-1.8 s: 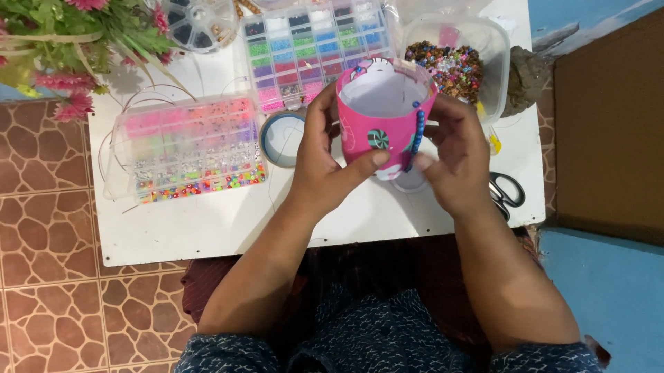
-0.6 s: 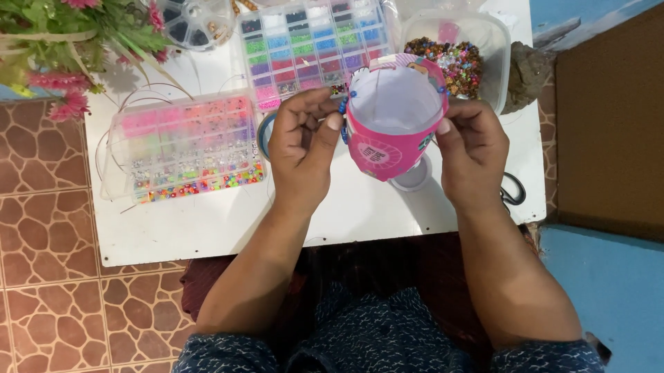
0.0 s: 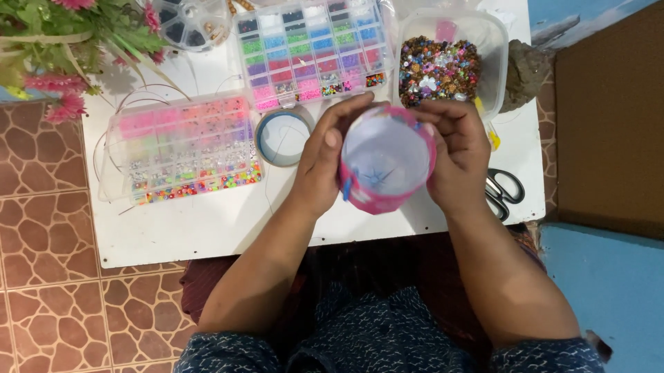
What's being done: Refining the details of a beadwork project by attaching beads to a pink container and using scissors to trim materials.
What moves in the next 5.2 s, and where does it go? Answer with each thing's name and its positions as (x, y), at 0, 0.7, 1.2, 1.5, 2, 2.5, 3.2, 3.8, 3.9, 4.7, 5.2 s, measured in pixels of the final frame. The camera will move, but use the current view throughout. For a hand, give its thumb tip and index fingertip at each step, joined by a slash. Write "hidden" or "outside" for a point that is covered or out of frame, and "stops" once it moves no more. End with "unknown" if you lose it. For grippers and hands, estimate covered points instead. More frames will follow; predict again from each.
pink paper container with blue beads: (386, 159) (376, 184) (353, 145) (362, 125) (365, 121) (374, 122) (380, 123) stops
left hand: (330, 132)/(367, 100) (314, 152)/(364, 115) (271, 149)/(312, 102) (339, 136)/(339, 96) (337, 136)/(358, 116) (378, 163)/(391, 141) (414, 310)/(429, 308) (360, 275)/(354, 260) (357, 275)/(351, 265) (364, 278)/(364, 271) (363, 281)/(364, 263)
right hand: (424, 132)/(426, 111) (423, 153)/(411, 135) (416, 160)/(404, 114) (419, 135)/(412, 96) (492, 113)/(491, 89) (453, 129)/(448, 116) (532, 124)/(528, 110) (539, 141)/(535, 132) (542, 141)/(535, 134) (553, 157)/(529, 148) (545, 152)/(524, 148)

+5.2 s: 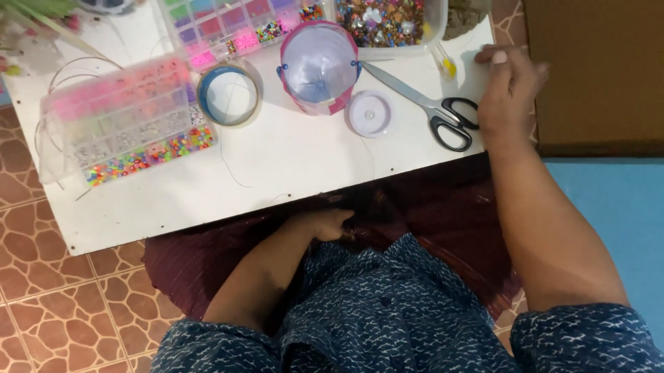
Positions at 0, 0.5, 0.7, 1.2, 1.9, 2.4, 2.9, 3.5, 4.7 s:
pink paper container with blue beads: (319, 67) (319, 67) (319, 67) (319, 67) (319, 67) (319, 67) (319, 67) (351, 38) (406, 41)
roll of tape: (229, 94) (229, 94) (229, 94) (229, 94) (229, 94) (229, 94) (229, 94) (229, 94) (300, 137)
left hand: (350, 239)/(351, 223) (348, 226)/(351, 215) (350, 213)/(363, 205) (354, 211)/(366, 203) (346, 216)/(357, 209) (344, 216)/(353, 209) (340, 206)/(347, 201) (359, 232)/(364, 230) (300, 170)/(299, 163)
right hand: (498, 60)/(479, 62) (494, 50)/(484, 47) (502, 100)/(497, 92) (483, 84)/(473, 74) (499, 74)/(487, 70) (517, 87)/(501, 82) (485, 124)/(482, 95) (396, 103)/(383, 85) (435, 85)/(439, 74)

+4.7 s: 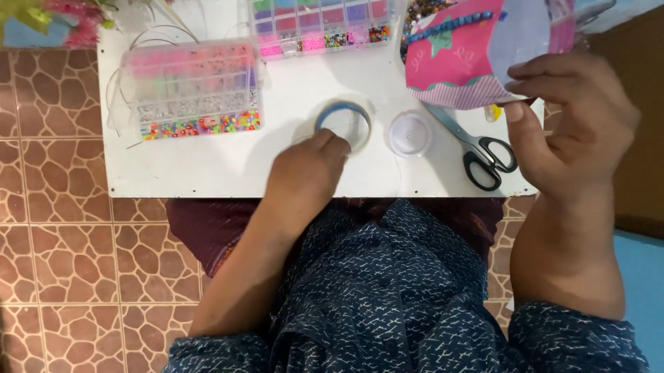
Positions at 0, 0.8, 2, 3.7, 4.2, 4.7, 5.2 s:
pink paper container with blue beads: (482, 52) (554, 35) (393, 128) (385, 114) stops
roll of tape: (343, 125) (321, 107) (296, 110) stops
clear organizer with pink and neon beads: (195, 91) (195, 91) (189, 85) (132, 88) stops
large organizer with multicolored seed beads: (322, 23) (322, 23) (322, 23) (319, 5) (313, 4) (304, 2) outside
left hand: (337, 157)/(338, 150) (321, 142)/(322, 135) (159, 73)/(154, 48) (264, 52)/outside (268, 29)/outside (262, 46)/(250, 8) (265, 34)/(247, 10)
right hand: (509, 100)/(517, 89) (575, 92)/(592, 69) (418, 166)/(408, 150) unknown

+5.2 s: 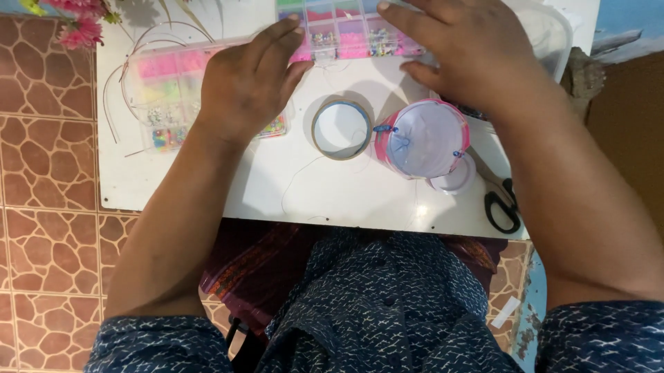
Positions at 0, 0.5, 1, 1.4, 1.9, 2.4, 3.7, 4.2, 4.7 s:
pink paper container with blue beads: (422, 139) (422, 139) (422, 139) (422, 139) (422, 139) (422, 139) (422, 139) (489, 112) (541, 91)
clear organizer with pink and neon beads: (202, 95) (202, 95) (220, 103) (222, 123) (231, 106) (233, 102) (233, 79) (231, 73) (212, 81)
large organizer with multicolored seed beads: (351, 26) (353, 27) (375, 31) (388, 33) (379, 41) (360, 45) (382, 56) stops
left hand: (308, 54)/(295, 31) (308, 52)/(287, 17) (241, 160)/(244, 79) (191, 87)/(210, 64) (178, 114)/(194, 69) (248, 173)/(247, 66) (215, 160)/(206, 40) (204, 147)/(186, 25) (193, 142)/(169, 32)
right hand: (412, 68)/(390, 9) (452, 33)/(437, 5) unknown

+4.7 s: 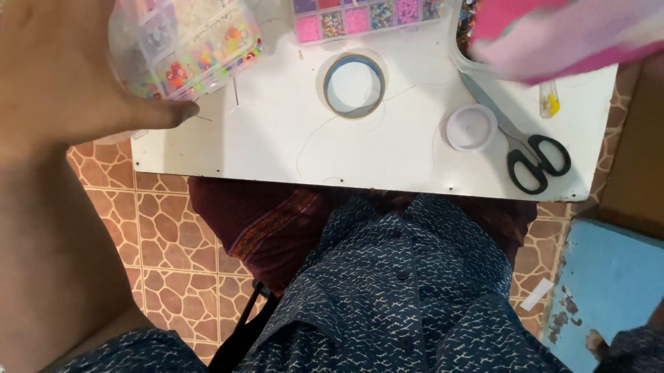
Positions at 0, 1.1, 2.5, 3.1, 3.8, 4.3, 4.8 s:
pink paper container with blue beads: (565, 36) (396, 174) stops
clear organizer with pink and neon beads: (187, 41) (266, 87) (280, 97) stops
large organizer with multicolored seed beads: (368, 16) (368, 16) outside outside outside outside outside
clear plastic tub of mixed beads: (477, 36) (513, 34) (514, 46) (513, 47) (596, 48) outside outside
left hand: (179, 111)/outside (242, 158)/(234, 54) (323, 72)/outside (301, 80)/outside (296, 52)/outside (368, 19)/outside (487, 39)/(480, 33)
right hand: (603, 105)/(594, 91) (522, 102)/(524, 91) (517, 120)/(515, 104) (515, 125)/(517, 108) unknown

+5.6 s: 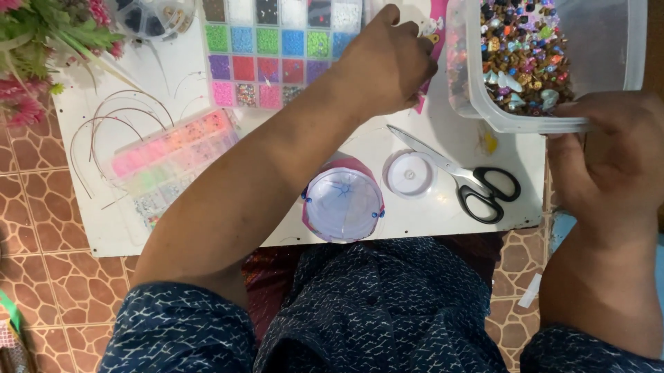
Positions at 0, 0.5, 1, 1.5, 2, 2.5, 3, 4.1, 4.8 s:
clear plastic tub of mixed beads: (550, 60) (538, 63) (537, 63) (543, 65) (579, 63) (574, 67) (569, 68) (453, 57) (400, 50)
metal safety pin: hidden hidden hidden hidden (414, 80) (411, 72) (411, 81) (218, 50) (315, 106)
left hand: (410, 83)/(413, 67) (415, 78)/(415, 65) (405, 75)/(410, 62) (413, 75)/(420, 55) (402, 82)/(414, 38) (393, 59)/(401, 44) (398, 69)/(411, 51) (238, 59)/(215, 54) (344, 112)/(334, 102)
right hand: (560, 129)/(576, 108) (552, 131)/(563, 116) (552, 137)/(559, 125) (558, 137)/(569, 123) (590, 148)/(602, 119) (588, 145)/(599, 121) (580, 140)/(593, 119) (466, 134)/(463, 118) (381, 135)/(377, 124)

